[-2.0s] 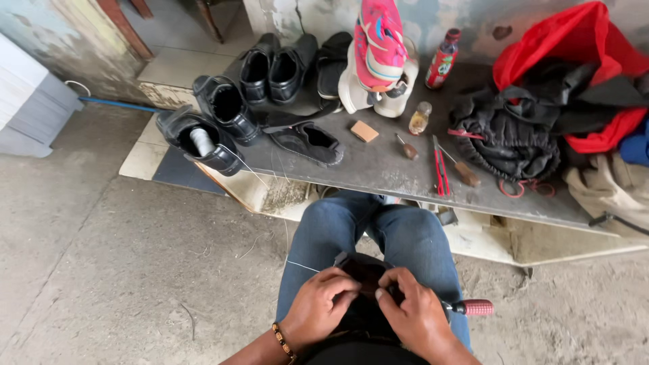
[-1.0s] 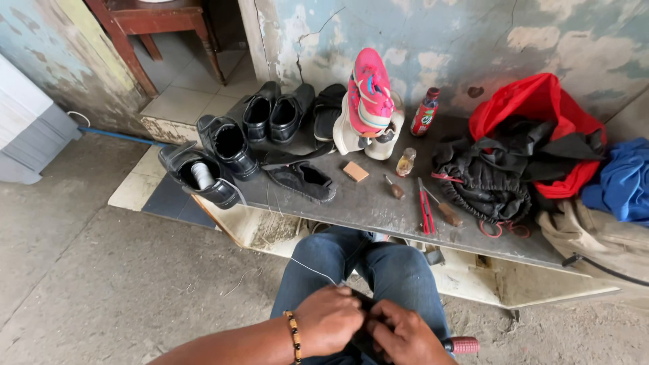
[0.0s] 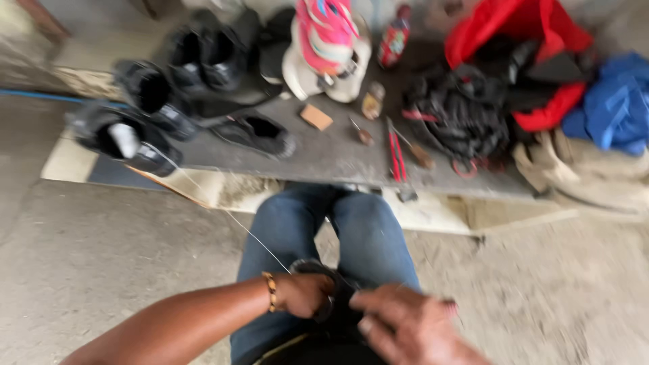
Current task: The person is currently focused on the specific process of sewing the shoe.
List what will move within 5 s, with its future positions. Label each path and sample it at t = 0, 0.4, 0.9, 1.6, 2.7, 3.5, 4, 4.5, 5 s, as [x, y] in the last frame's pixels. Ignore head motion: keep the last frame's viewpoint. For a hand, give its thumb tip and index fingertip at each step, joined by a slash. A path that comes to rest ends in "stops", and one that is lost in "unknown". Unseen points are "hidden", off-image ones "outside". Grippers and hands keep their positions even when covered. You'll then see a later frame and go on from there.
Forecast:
black fabric SPORT shoe: [333, 299] [353, 317] [356, 318] [354, 319] [352, 311] [354, 308] [358, 307] [359, 302] [361, 301]
red-handled sewing awl: [448, 307] [430, 328] [422, 330] [416, 334] [435, 332] [480, 351] outside [436, 326] [443, 322]
white sewing thread: [259, 241] [262, 249] [259, 250] [257, 253] [271, 250] [273, 253] [287, 254] [296, 270] [294, 273]
left hand: [326, 318]/[340, 324] [332, 333]/[342, 340] [324, 331]/[323, 337] [321, 330]/[321, 336] [327, 325]/[325, 329] [343, 314]/[335, 311] [341, 308]/[342, 314] [263, 270]/[277, 263] [260, 272]/[264, 254]
right hand: [366, 328]/[356, 305] [429, 337]/[419, 335] [414, 345]/[414, 340] [405, 346]/[406, 337] [405, 341]/[441, 347] [410, 338]/[414, 348] [527, 351]/[501, 360] [401, 329]/[421, 326] [432, 331]/[427, 319]

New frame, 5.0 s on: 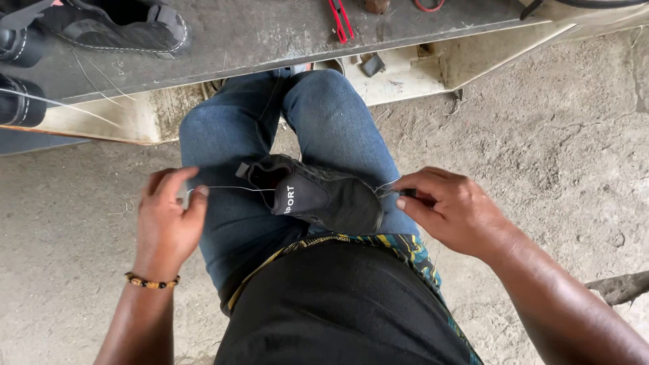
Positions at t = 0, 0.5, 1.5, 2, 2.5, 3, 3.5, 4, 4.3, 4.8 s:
red-handled sewing awl: [412, 194] [414, 194] [421, 197] [408, 192] [416, 195] [643, 191] [449, 225] [390, 207] [425, 202] [401, 216]
white sewing thread: [233, 188] [195, 192] [248, 211] [199, 189] [202, 188] [207, 191] [207, 189] [257, 194] [254, 198] [201, 205]
left hand: [201, 196]/[196, 176] [258, 215]/[252, 196] [237, 226]/[234, 227] [257, 221]/[257, 217] [267, 215]/[271, 207] [269, 217]/[276, 209] [272, 215]/[276, 211] [252, 204]/[225, 218] [235, 207]/[228, 193] [275, 170]/[305, 195]
right hand: [403, 203]/[396, 192] [400, 207]/[393, 194] [412, 204]/[405, 195] [400, 198]/[392, 192] [407, 202]/[403, 194] outside [458, 193]/[436, 218] [368, 213]/[388, 213] [390, 207]/[393, 196] [376, 233]/[385, 202]

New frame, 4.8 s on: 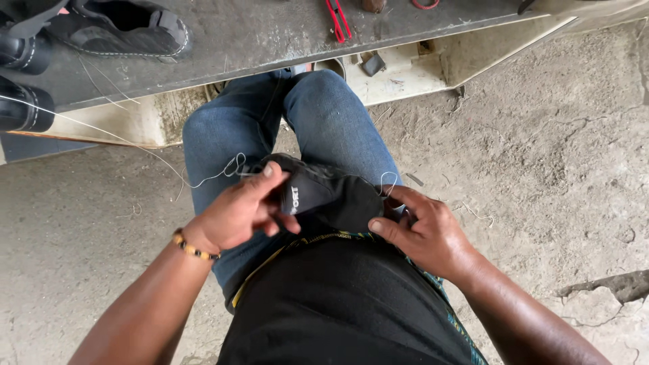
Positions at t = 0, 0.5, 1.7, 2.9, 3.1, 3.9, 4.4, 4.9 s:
black fabric SPORT shoe: [319, 198] [298, 208] [310, 204] [310, 207] [309, 208] [315, 196] [314, 189] [285, 201]
red-handled sewing awl: [403, 213] [385, 221] [394, 234] [384, 230] [376, 232] [409, 182] [411, 173] [411, 173]
white sewing thread: [218, 175] [218, 175] [218, 175] [218, 175] [218, 175] [218, 175] [266, 206] [269, 204]
left hand: [277, 169]/[306, 194] [302, 234]/[291, 260] [329, 232]/[322, 238] [332, 265]/[313, 259] [330, 262]/[308, 258] [294, 205]/[306, 202] [272, 231]/[250, 216] [271, 224]/[261, 216]
right hand: [378, 230]/[387, 200] [354, 241]/[356, 207] [388, 243]/[371, 225] [380, 242]/[374, 243] [372, 241]/[377, 239] [394, 194]/[391, 191] [375, 179]/[367, 161] [293, 215]/[294, 212]

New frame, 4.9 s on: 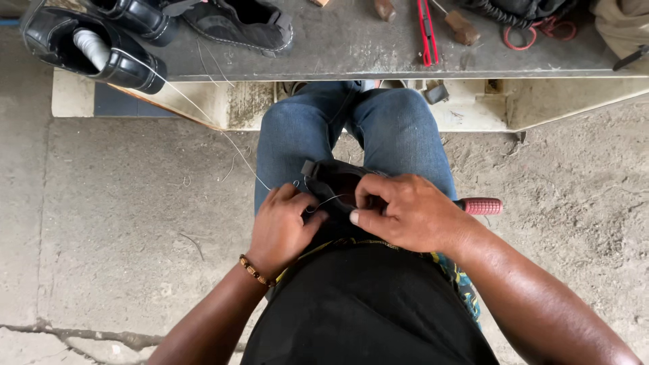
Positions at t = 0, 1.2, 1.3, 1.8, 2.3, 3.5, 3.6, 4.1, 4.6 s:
black fabric SPORT shoe: [350, 201] [349, 187] [346, 189] [359, 204] [376, 214] [377, 221] [376, 220] [377, 208] [347, 195]
red-handled sewing awl: [477, 206] [477, 206] [477, 206] [477, 206] [459, 220] [442, 219] [444, 218] [463, 210] [470, 200]
white sewing thread: [327, 202] [301, 197] [326, 236] [247, 158] [256, 149] [254, 160] [256, 158] [297, 197] [314, 205]
left hand: [325, 221]/[317, 211] [266, 214]/[270, 210] [292, 267]/[301, 266] [359, 204]/[354, 216] [346, 232]/[339, 230] [346, 244]/[341, 238] [339, 237]/[332, 237] [265, 209]/[269, 197] [311, 221]/[296, 198]
right hand: [357, 215]/[358, 213] [360, 204]/[358, 183] [359, 204]/[358, 183] [369, 215]/[357, 194] [457, 228]/[447, 219] [439, 226]/[454, 236] [442, 225]/[449, 233] [450, 224]/[444, 208] [361, 225]/[359, 215]

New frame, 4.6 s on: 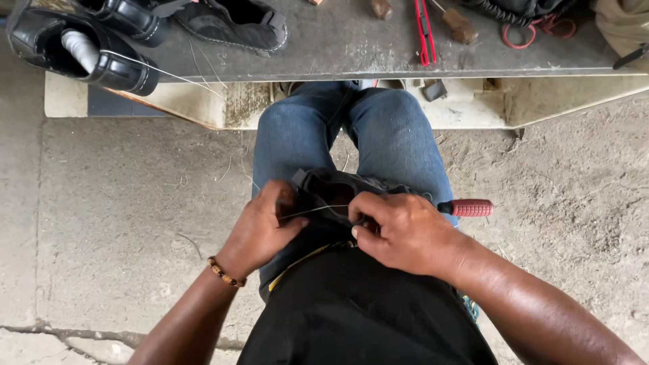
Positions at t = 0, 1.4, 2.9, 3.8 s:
black fabric SPORT shoe: [343, 201] [378, 204] [375, 231] [380, 223]
red-handled sewing awl: [465, 208] [465, 208] [446, 230] [476, 239]
white sewing thread: [309, 211] [261, 171] [271, 179] [284, 166]
left hand: [306, 227]/[291, 205] [344, 232]/[350, 242] [370, 246]/[368, 253] [376, 242]/[375, 242]
right hand: [356, 234]/[354, 223] [342, 240]/[334, 229] [439, 238]/[446, 242] [437, 247]/[482, 255]

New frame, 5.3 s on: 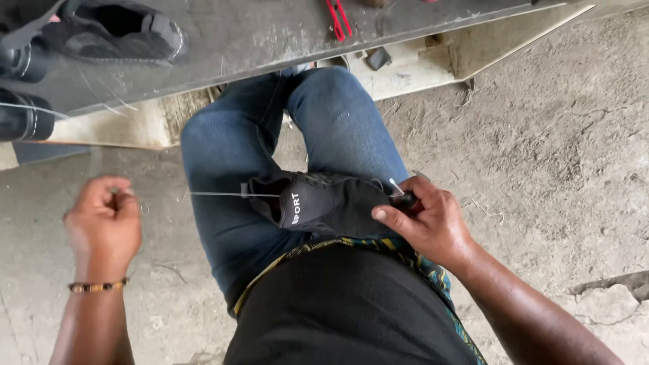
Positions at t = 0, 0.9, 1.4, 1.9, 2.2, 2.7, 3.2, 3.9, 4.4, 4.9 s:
black fabric SPORT shoe: [322, 203] [322, 202] [322, 202] [322, 202] [327, 203] [322, 203] [332, 201] [296, 194] [305, 193] [304, 192]
red-handled sewing awl: [406, 200] [428, 192] [648, 180] [448, 215] [412, 204] [407, 202] [416, 211] [428, 225] [419, 228] [422, 226]
white sewing thread: [213, 194] [245, 195] [199, 184] [169, 208] [194, 186] [257, 205] [242, 201] [217, 193] stops
left hand: [124, 195]/[130, 188] [232, 204]/[229, 181] [251, 219]/[247, 185] [249, 237]/[261, 234] [274, 223]/[270, 204] [238, 212]/[221, 228] [362, 248]/[357, 193] [375, 241]/[373, 205] [373, 234]/[374, 207] [372, 232]/[373, 209]
right hand: [379, 217]/[402, 209] [420, 201]/[415, 190] outside [450, 197]/[465, 225] [379, 215]/[402, 200] [386, 209]/[399, 205] unknown

